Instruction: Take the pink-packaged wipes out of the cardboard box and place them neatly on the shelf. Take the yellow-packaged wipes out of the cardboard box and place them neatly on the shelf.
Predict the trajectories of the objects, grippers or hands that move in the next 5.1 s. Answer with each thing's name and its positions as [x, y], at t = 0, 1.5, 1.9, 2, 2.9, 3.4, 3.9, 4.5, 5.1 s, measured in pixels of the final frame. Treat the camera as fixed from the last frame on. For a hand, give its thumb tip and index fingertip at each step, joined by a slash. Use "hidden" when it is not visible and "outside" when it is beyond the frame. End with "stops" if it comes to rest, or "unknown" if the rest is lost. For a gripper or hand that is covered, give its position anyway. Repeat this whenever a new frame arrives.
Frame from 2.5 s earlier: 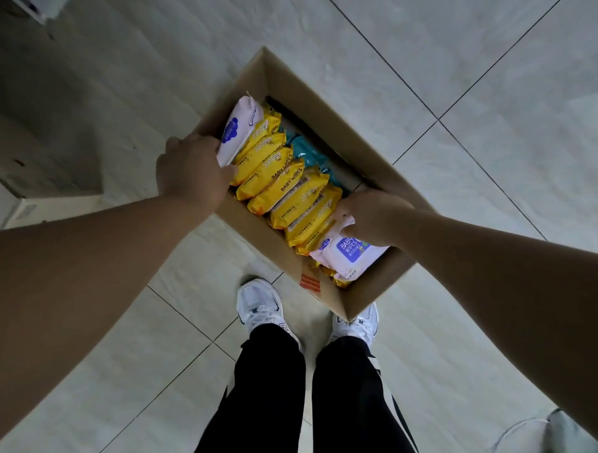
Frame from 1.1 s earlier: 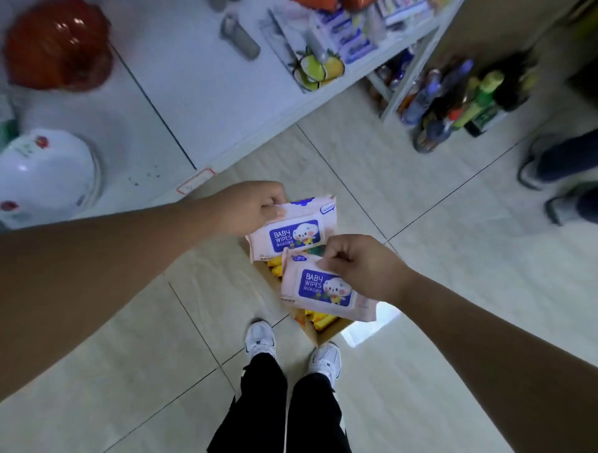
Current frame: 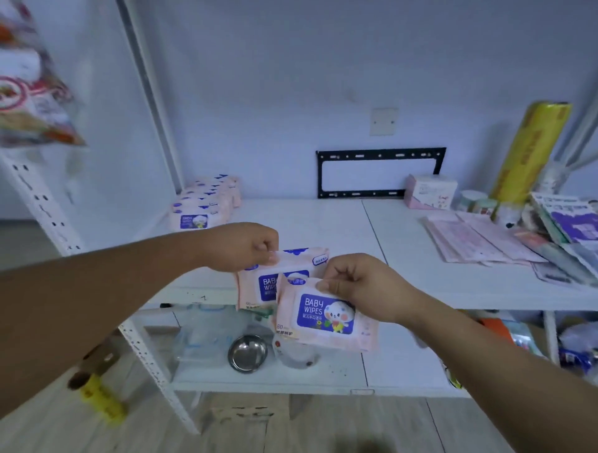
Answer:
pink baby wipes pack: [278, 271] [184, 219] [177, 219] [176, 219] [175, 215] [175, 215] hidden hidden hidden
pink baby wipes pack: [325, 315] [187, 237] [180, 232] [180, 232] [180, 237] [180, 237] hidden hidden hidden
left hand: [277, 258]/[267, 259] [185, 213]/[185, 216] [180, 205]/[186, 208] [183, 206]/[185, 209] [214, 223]/[215, 225] [256, 291]/[256, 295] [330, 392]/[329, 397] outside outside
right hand: [320, 284]/[331, 293] [185, 226]/[190, 229] [176, 220]/[180, 224] [178, 219]/[181, 223] [241, 226]/[247, 230] [295, 308]/[301, 313] outside outside outside

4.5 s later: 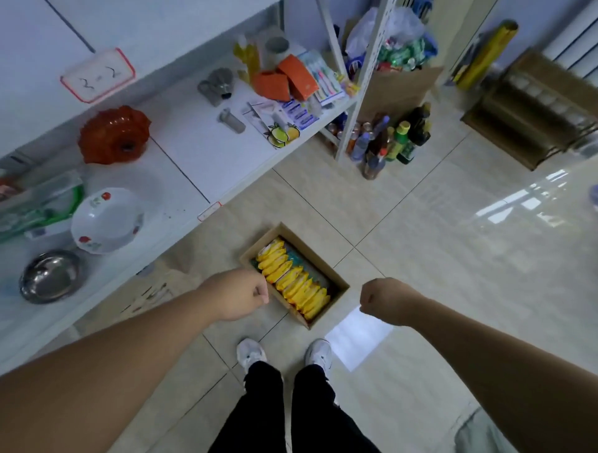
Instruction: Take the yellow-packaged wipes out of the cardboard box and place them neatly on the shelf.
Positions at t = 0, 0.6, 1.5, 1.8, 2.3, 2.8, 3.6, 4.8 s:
yellow baby wipes pack: [313, 301] [313, 301] [313, 301] [313, 301] [313, 297] [311, 292] [288, 212] outside
yellow baby wipes pack: [317, 307] [317, 307] [317, 307] [317, 307] [315, 305] [317, 297] [311, 237] outside
left hand: [268, 296]/[266, 299] [284, 294]/[283, 297] [296, 292]/[291, 286] [311, 307]/[303, 303] [303, 302]/[302, 300] [299, 295]/[299, 296] [272, 213]/[265, 215] unknown
right hand: [362, 306]/[368, 308] [335, 301]/[336, 302] [321, 292]/[318, 287] [329, 300]/[324, 296] [327, 293]/[325, 293] [326, 286]/[327, 287] [332, 216]/[332, 219] outside

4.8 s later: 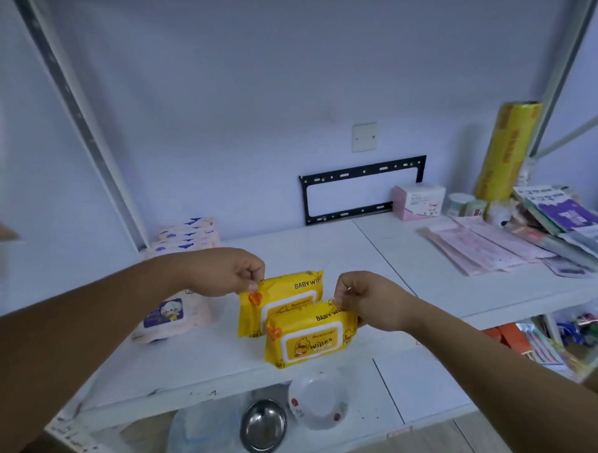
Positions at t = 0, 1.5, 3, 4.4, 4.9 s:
yellow baby wipes pack: [280, 296] [242, 223] [247, 219] stops
yellow baby wipes pack: [310, 334] [244, 238] [247, 234] stops
left hand: [257, 288]/[249, 290] [230, 223]/[229, 224] [241, 225]/[241, 224] outside outside
right hand: [343, 299]/[340, 309] [257, 222]/[257, 224] [275, 218]/[279, 224] outside outside

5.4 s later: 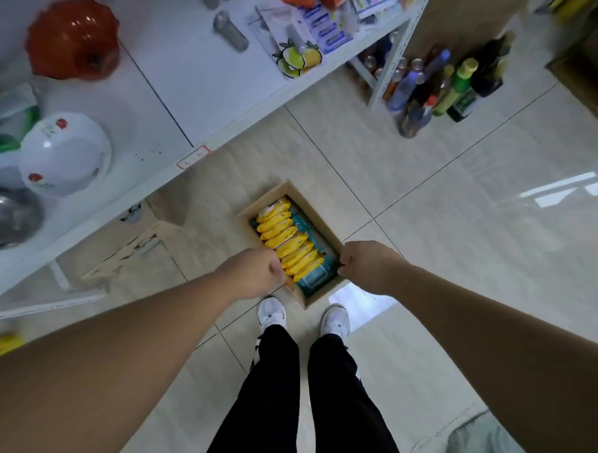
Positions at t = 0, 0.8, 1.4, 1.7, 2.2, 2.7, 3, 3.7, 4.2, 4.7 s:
yellow baby wipes pack: [303, 262] [303, 262] [303, 254] [307, 247] [276, 209] [119, 9] hidden hidden hidden outside
yellow baby wipes pack: [308, 269] [308, 269] [306, 265] [312, 261] [300, 244] [183, 108] hidden hidden hidden hidden
left hand: [282, 273]/[277, 277] [293, 266]/[290, 263] [293, 259]/[292, 260] [295, 252]/[292, 252] [260, 196]/[258, 197] outside unknown
right hand: [344, 266]/[349, 266] [324, 265]/[322, 260] [323, 257]/[318, 258] [325, 251]/[324, 250] [317, 216]/[325, 222] outside/[249, 9] unknown

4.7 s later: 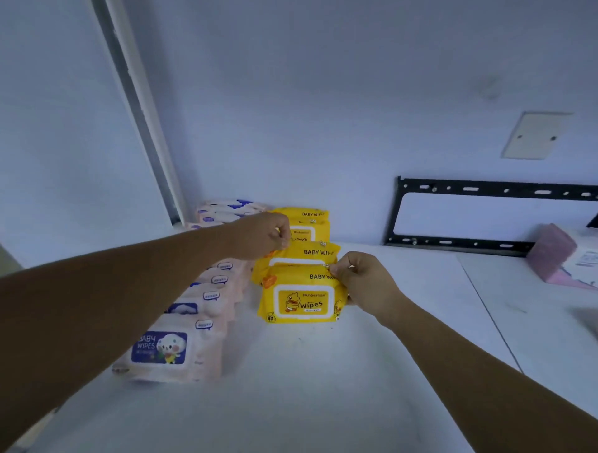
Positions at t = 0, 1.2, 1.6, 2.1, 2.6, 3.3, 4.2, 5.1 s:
yellow baby wipes pack: [297, 256] [301, 235] stops
yellow baby wipes pack: [302, 295] [294, 264] stops
left hand: [289, 242]/[284, 244] [292, 226]/[287, 227] [308, 258]/[303, 259] [313, 368]/[307, 369] outside outside outside outside
right hand: [333, 265]/[337, 276] [325, 237]/[330, 251] [347, 256]/[354, 275] [386, 366]/[389, 387] outside unknown

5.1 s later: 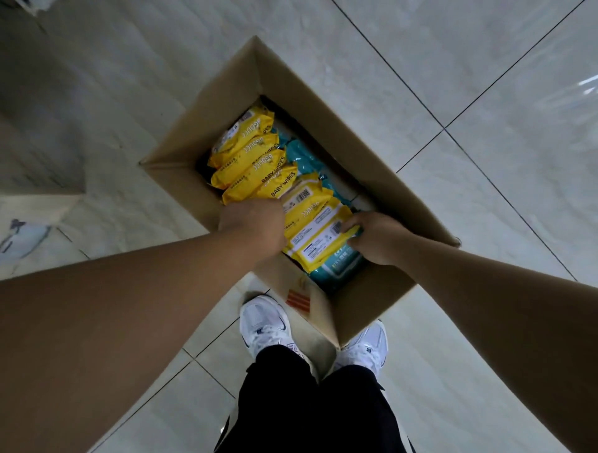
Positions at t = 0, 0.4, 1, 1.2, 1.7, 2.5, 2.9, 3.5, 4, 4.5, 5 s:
yellow baby wipes pack: [320, 236] [318, 239] [309, 238] [321, 248] [431, 272] hidden hidden hidden hidden hidden hidden
left hand: [286, 236]/[273, 219] [282, 231]/[277, 204] [270, 212]/[267, 219] [272, 212]/[270, 214] [229, 206]/[207, 207] unknown
right hand: [352, 236]/[340, 230] [351, 231]/[332, 226] [327, 238]/[320, 236] [334, 248]/[326, 246] [499, 202]/[511, 225] unknown

